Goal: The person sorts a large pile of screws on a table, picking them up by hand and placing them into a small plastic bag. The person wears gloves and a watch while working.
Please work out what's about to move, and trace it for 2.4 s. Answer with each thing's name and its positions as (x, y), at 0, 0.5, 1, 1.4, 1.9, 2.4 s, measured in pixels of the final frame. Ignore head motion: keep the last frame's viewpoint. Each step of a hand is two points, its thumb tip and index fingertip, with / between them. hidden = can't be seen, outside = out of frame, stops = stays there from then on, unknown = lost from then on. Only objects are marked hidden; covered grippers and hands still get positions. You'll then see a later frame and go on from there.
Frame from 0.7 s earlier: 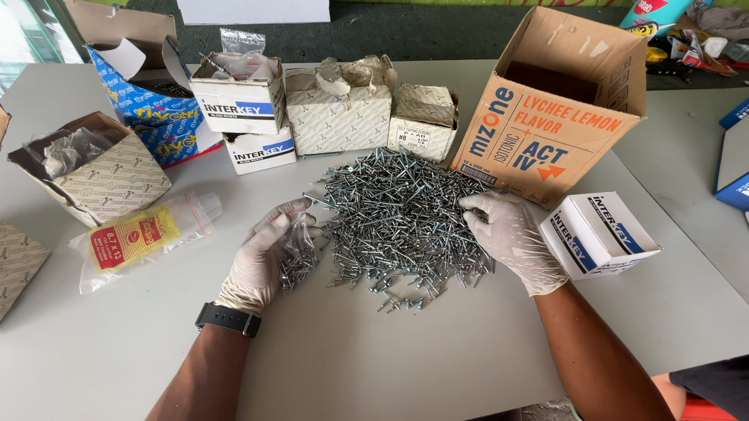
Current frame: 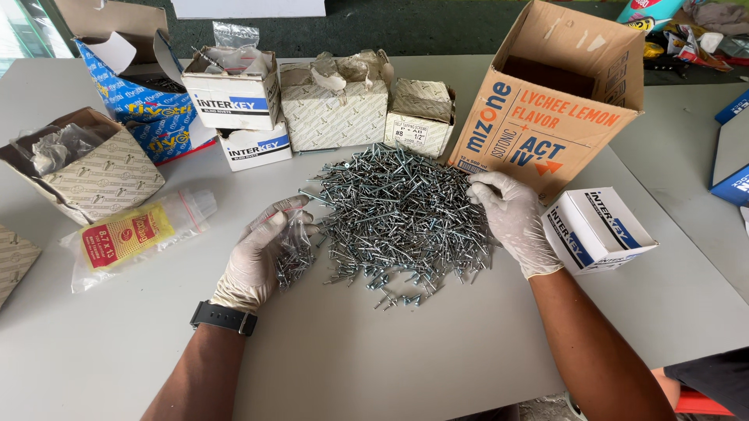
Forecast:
right hand: (474, 185)/(469, 177) (456, 201)/(456, 192) (464, 196)/(461, 181) (482, 169)/(471, 170) (438, 198)/(445, 187) (479, 166)/(478, 170)

